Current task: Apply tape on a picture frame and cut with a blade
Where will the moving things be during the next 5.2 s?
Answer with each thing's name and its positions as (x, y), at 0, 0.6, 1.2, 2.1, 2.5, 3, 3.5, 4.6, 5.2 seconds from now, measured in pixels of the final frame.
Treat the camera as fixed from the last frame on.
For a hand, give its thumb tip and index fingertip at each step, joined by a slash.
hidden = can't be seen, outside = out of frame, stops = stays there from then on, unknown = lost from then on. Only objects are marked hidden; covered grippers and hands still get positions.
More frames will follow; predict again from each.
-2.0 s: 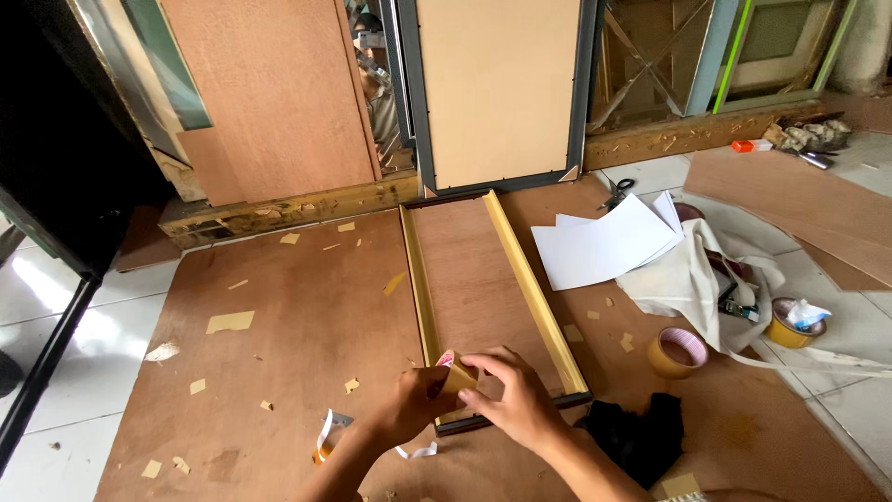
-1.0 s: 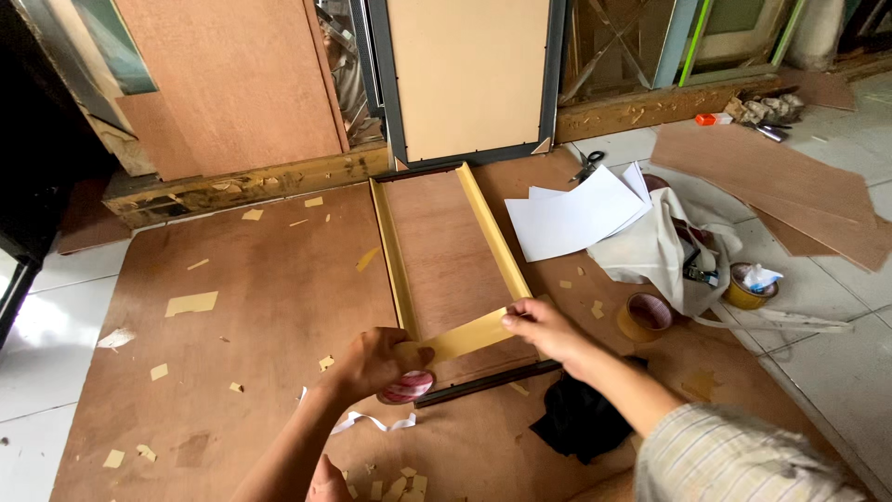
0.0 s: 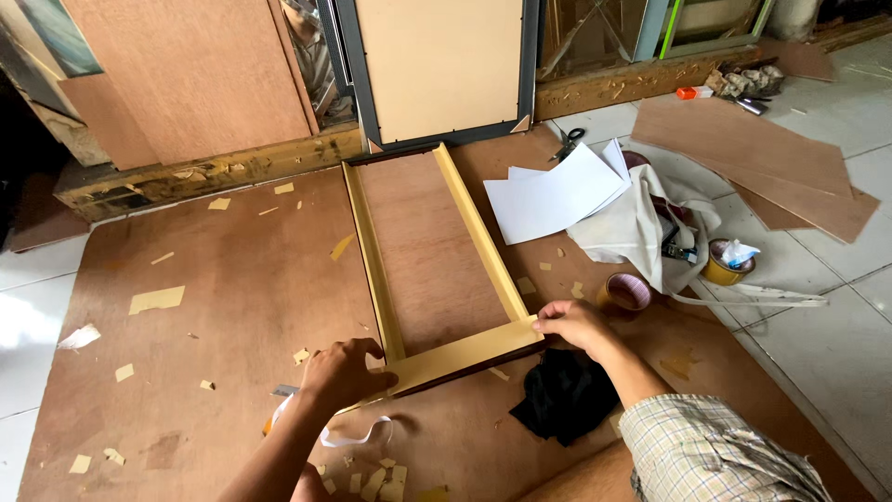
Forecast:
right hand: (533, 327)/(541, 325) (535, 332)/(537, 330) (536, 333)/(539, 328) (537, 329)/(550, 315) (540, 337)/(553, 319) (541, 339)/(553, 322) (542, 340)/(551, 323) (542, 341)/(546, 326) (521, 363)/(547, 357)

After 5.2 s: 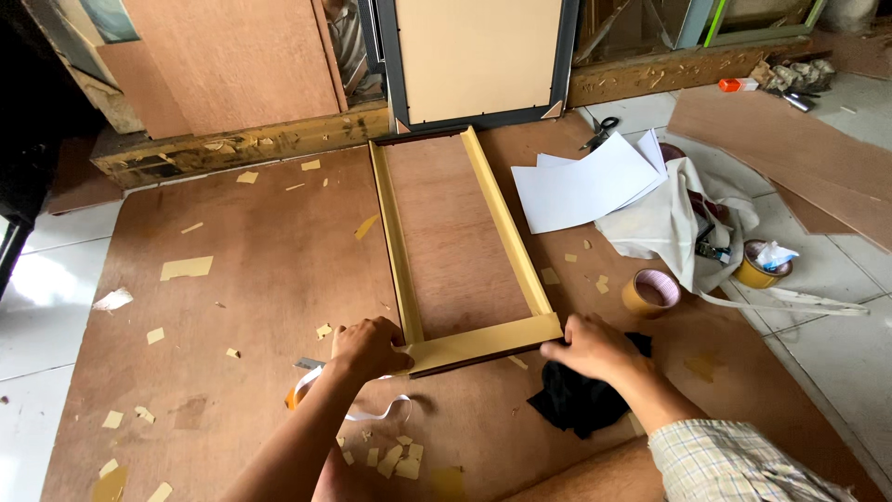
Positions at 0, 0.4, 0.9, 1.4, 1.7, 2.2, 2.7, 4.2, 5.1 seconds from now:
black cloth: (583, 395) (543, 367) (477, 395) (474, 393) (448, 445) stops
small metal blade: (309, 364) (309, 364) (309, 364) (309, 364) (330, 359) (366, 351) (404, 342) (398, 345) (395, 343)
left hand: (407, 361)/(402, 349) (409, 361)/(403, 343) (407, 356)/(402, 341) (332, 327)/(339, 324) (313, 371)/(314, 352) (335, 366)/(322, 360) (398, 319)/(394, 330) (390, 344)/(405, 325) (388, 350)/(405, 323)
right hand: (541, 350)/(567, 346) (550, 322)/(555, 323) (431, 403)/(416, 367) (417, 405)/(410, 371) (453, 387)/(472, 391) (448, 372)/(452, 373) (406, 345)/(406, 335) (408, 353)/(417, 358) (408, 353)/(417, 363)

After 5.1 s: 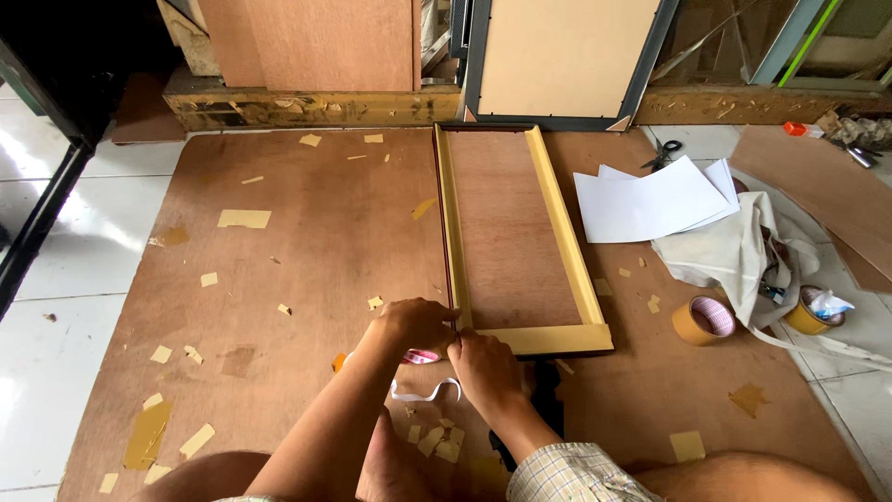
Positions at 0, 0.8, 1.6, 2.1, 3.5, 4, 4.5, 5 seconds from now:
tan tape roll with red-printed core: (421, 351) (421, 351) (412, 340) (412, 340) (412, 340) (412, 340) (412, 317) (423, 364)
black cloth: (537, 416) (537, 416) (537, 416) (540, 439) (534, 424) (575, 442) stops
small metal blade: (454, 330) (472, 348) (493, 363) hidden hidden (492, 399) (482, 363) (474, 335)
left hand: (448, 336)/(461, 313) (440, 333)/(457, 307) (486, 356)/(489, 358) (512, 370)/(504, 373) (517, 375)/(526, 377) (475, 391)/(482, 402) (463, 331)/(470, 334) (444, 331)/(446, 323)
right hand: (459, 342)/(465, 354) (459, 363)/(456, 364) (504, 371)/(492, 361) (526, 380)/(510, 371) (526, 371)/(512, 368) (551, 408)/(542, 380) (496, 408)/(501, 413) (473, 342)/(479, 350)

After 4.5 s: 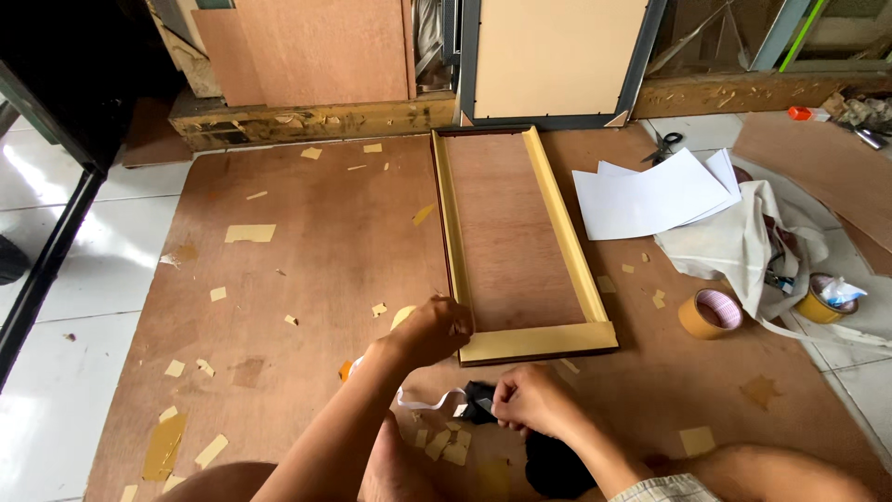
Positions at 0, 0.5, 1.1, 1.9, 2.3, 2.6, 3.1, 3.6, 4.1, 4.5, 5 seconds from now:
tan tape roll with red-printed core: (408, 323) (422, 370) (422, 362) (423, 363) (422, 366) (407, 370) (374, 355) (375, 369) stops
small metal blade: (478, 366) (471, 338) (461, 339) (452, 332) (472, 376) (485, 403) (479, 400) (473, 395) (478, 375) (499, 361) (510, 334)
left hand: (458, 335)/(465, 338) (441, 335)/(443, 328) (434, 332)/(458, 310) (441, 334)/(460, 316) (446, 338)/(452, 313) (449, 357)/(446, 325) (380, 344)/(400, 321) (452, 352)/(453, 357) (466, 327)/(435, 341) (467, 335)/(432, 335) (412, 313)/(414, 317)
right hand: (493, 410)/(498, 415) (470, 346)/(477, 353) (455, 343)/(466, 359) (453, 347)/(461, 357) (472, 392)/(484, 405) (488, 406)/(500, 418) (481, 405)/(505, 428) (472, 407)/(477, 398) (477, 382)/(480, 370) (497, 363)/(495, 357) (514, 339)/(515, 321)

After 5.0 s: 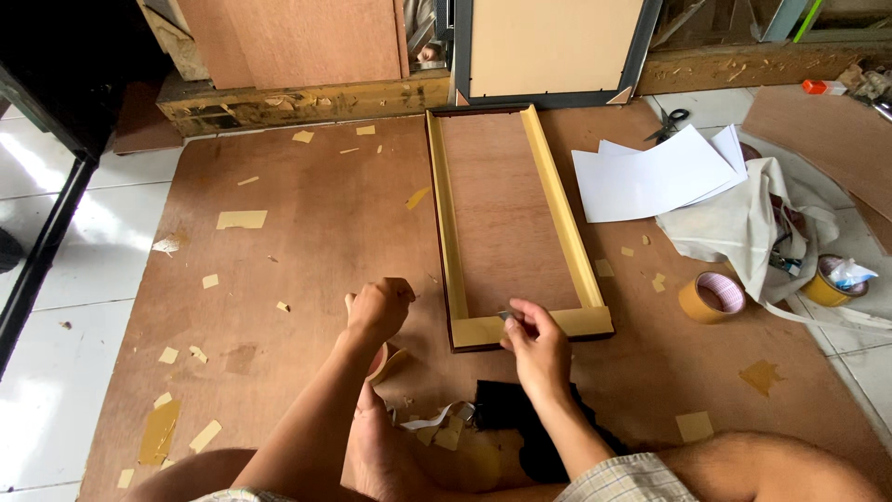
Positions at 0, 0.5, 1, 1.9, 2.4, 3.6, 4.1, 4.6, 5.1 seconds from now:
small metal blade: (506, 317) (473, 308) (460, 324) hidden hidden (489, 305) (478, 312) (484, 301) (473, 310)
left hand: (409, 296)/(411, 301) (428, 296)/(418, 308) (457, 330)/(446, 321) (399, 301)/(392, 302) (397, 293)/(375, 298) (381, 308)/(366, 306) (410, 291)/(404, 296) (397, 276)/(393, 286) (412, 277)/(402, 297)
right hand: (510, 322)/(511, 303) (481, 305)/(476, 303) (473, 322)/(471, 327) (470, 325)/(472, 332) (470, 326)/(469, 333) (496, 302)/(487, 298) (486, 310)/(481, 308) (493, 302)/(489, 299) (481, 309)/(473, 308)

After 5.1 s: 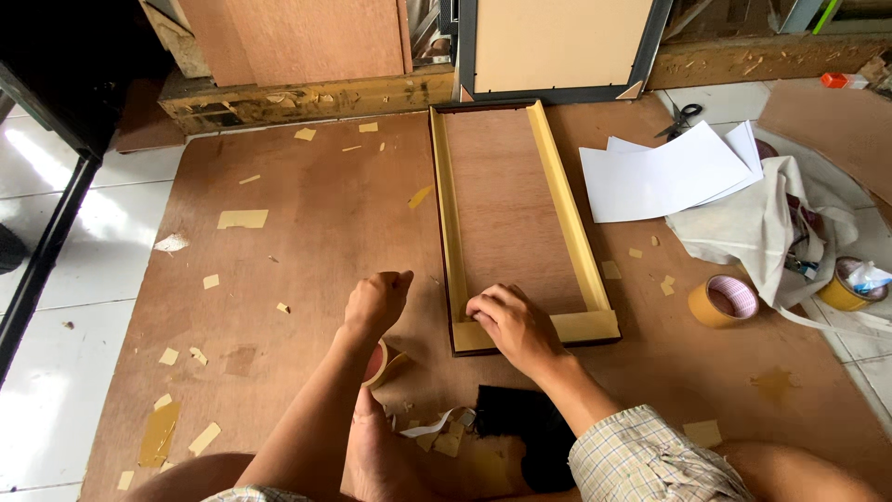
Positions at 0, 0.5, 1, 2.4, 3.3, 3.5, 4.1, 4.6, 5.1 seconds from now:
small metal blade: (471, 315) (474, 313) (475, 304) (482, 311) (469, 321) (464, 320) (456, 336) stops
left hand: (411, 279)/(400, 299) (404, 300)/(389, 281) (395, 299)/(384, 251) (459, 336)/(444, 341) (454, 358)/(447, 342) stops
right hand: (480, 314)/(472, 313) (482, 312)/(477, 310) (486, 302)/(478, 300) (486, 313)/(480, 303) (477, 319)/(471, 316) (472, 319)/(465, 315) (464, 328)/(462, 334) stops

